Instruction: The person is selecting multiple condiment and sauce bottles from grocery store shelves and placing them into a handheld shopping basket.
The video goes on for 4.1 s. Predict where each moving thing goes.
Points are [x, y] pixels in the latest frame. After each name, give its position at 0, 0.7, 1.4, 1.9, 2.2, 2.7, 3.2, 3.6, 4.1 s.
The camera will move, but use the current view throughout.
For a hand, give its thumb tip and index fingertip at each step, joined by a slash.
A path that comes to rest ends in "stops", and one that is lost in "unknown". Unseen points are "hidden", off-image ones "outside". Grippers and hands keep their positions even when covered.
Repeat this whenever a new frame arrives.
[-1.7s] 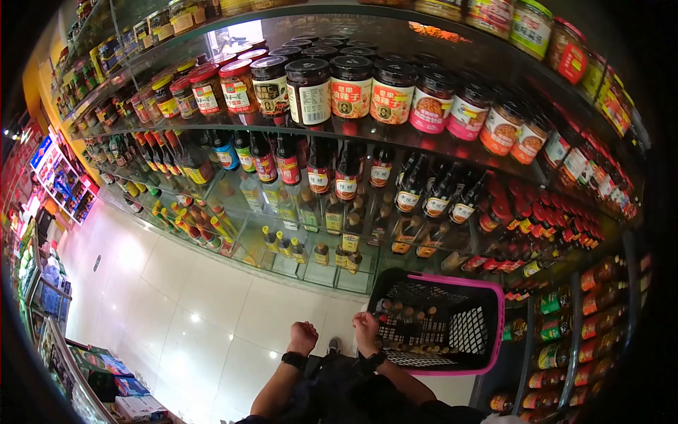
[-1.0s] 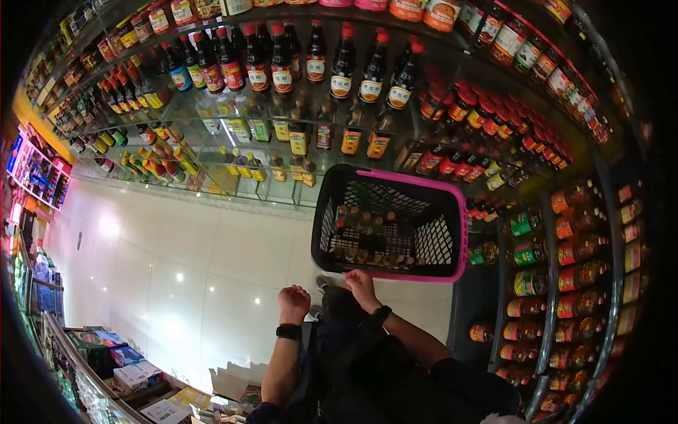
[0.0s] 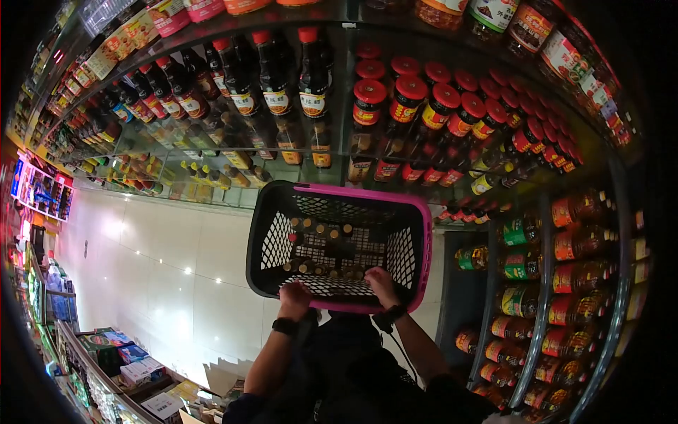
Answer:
dark bottle with green label: [346, 232] [347, 224] [364, 232] [350, 243] [332, 245] [317, 258] [281, 275] [224, 285] [188, 270]
left hand: [297, 279]/[297, 279] [285, 283]/[285, 285] [314, 270]/[314, 272] [318, 256]/[328, 253] [303, 251]/[322, 249] [280, 267]/[290, 263] [244, 286]/[255, 282] [188, 294]/[199, 292] [162, 279]/[174, 275]
right hand: [370, 272]/[369, 274] [341, 214]/[347, 214] [369, 221]/[372, 218] [381, 210]/[381, 207] [367, 198]/[365, 198] [336, 222]/[334, 226] [284, 240]/[282, 242] [217, 255]/[219, 255] [167, 240]/[170, 240]

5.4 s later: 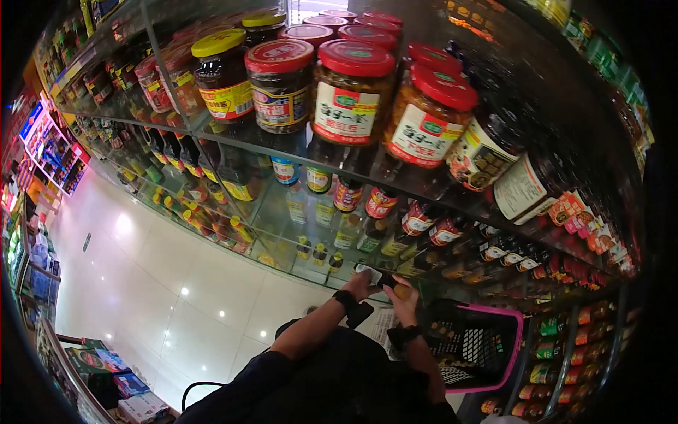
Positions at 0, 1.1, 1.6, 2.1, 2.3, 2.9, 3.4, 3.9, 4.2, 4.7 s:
dark bottle with green label: [375, 277] [369, 257] [368, 252] [367, 246] [368, 245] [361, 249] stops
left hand: [378, 287]/[370, 275] [366, 263]/[360, 258] [356, 256]/[359, 257] [362, 259]/[355, 250] [354, 246]/[358, 250] [332, 272]/[339, 272] [322, 325]/[326, 322] [335, 379]/[340, 377] [359, 403]/[362, 401] [426, 386]/[429, 385]
right hand: [388, 286]/[394, 276] [363, 249]/[368, 239] [359, 241]/[369, 232] [360, 238]/[372, 229] [359, 237]/[373, 229] [400, 259]/[398, 258] [386, 300]/[384, 301] [397, 353]/[394, 355] [416, 381]/[414, 383] [472, 373]/[470, 375]

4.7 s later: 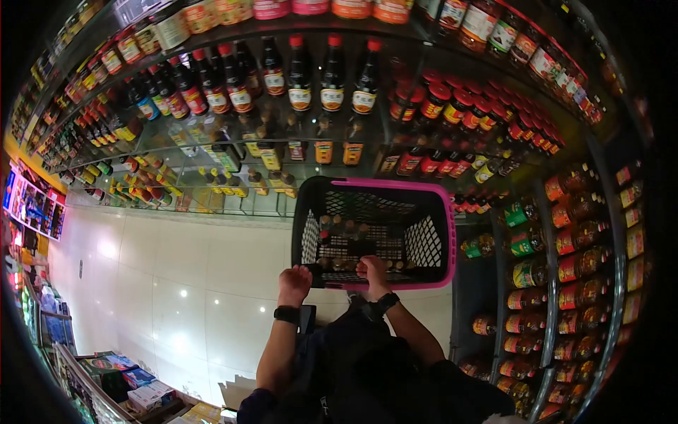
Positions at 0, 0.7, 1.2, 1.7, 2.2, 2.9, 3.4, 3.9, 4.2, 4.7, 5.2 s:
clear bottle with yellow and white label: [362, 230] [362, 230] [364, 221] [380, 223] [401, 224] [388, 219] [376, 243] [348, 249] [286, 269] [238, 270] [202, 228]
left hand: [292, 267]/[294, 266] [363, 236]/[361, 241] [351, 240]/[349, 240] [350, 237]/[350, 239] [363, 237]/[365, 238] [367, 213]/[375, 214] [355, 244]/[355, 243] [320, 261]/[333, 256] [253, 288]/[265, 280] [211, 295]/[221, 286] [169, 238]/[178, 232]
right hand: [362, 255]/[360, 257] [411, 223]/[408, 227] [366, 211]/[368, 202] [389, 203]/[395, 205] [443, 179]/[441, 179] [425, 181]/[417, 183] [399, 209]/[393, 215] [358, 227]/[360, 216] [275, 239]/[277, 240] [201, 245]/[202, 247] [178, 185]/[178, 188]

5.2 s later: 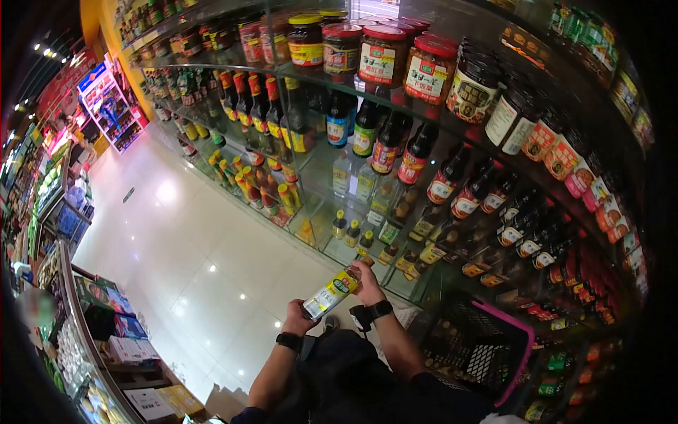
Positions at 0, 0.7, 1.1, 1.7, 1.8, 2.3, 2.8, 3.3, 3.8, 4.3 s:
clear bottle with yellow and white label: [333, 293] [360, 255] [353, 232] [332, 180] [333, 180] [340, 178] [344, 171] [342, 159] [346, 159] [342, 155]
left hand: [305, 297]/[318, 295] [331, 252]/[338, 254] [331, 231]/[337, 230] [333, 199]/[340, 191] [335, 195]/[340, 189] [337, 181]/[340, 183] [349, 190]/[349, 188] [346, 169]/[348, 166] [342, 169]/[348, 171] [324, 183]/[333, 187]
right hand: [355, 259]/[353, 262] [392, 240]/[383, 244] [385, 219]/[380, 220] [334, 191]/[345, 184] [334, 191]/[342, 182] [336, 178]/[342, 169] [338, 160]/[345, 154] [341, 157]/[353, 152] [344, 155]/[357, 150] [343, 167]/[358, 157]

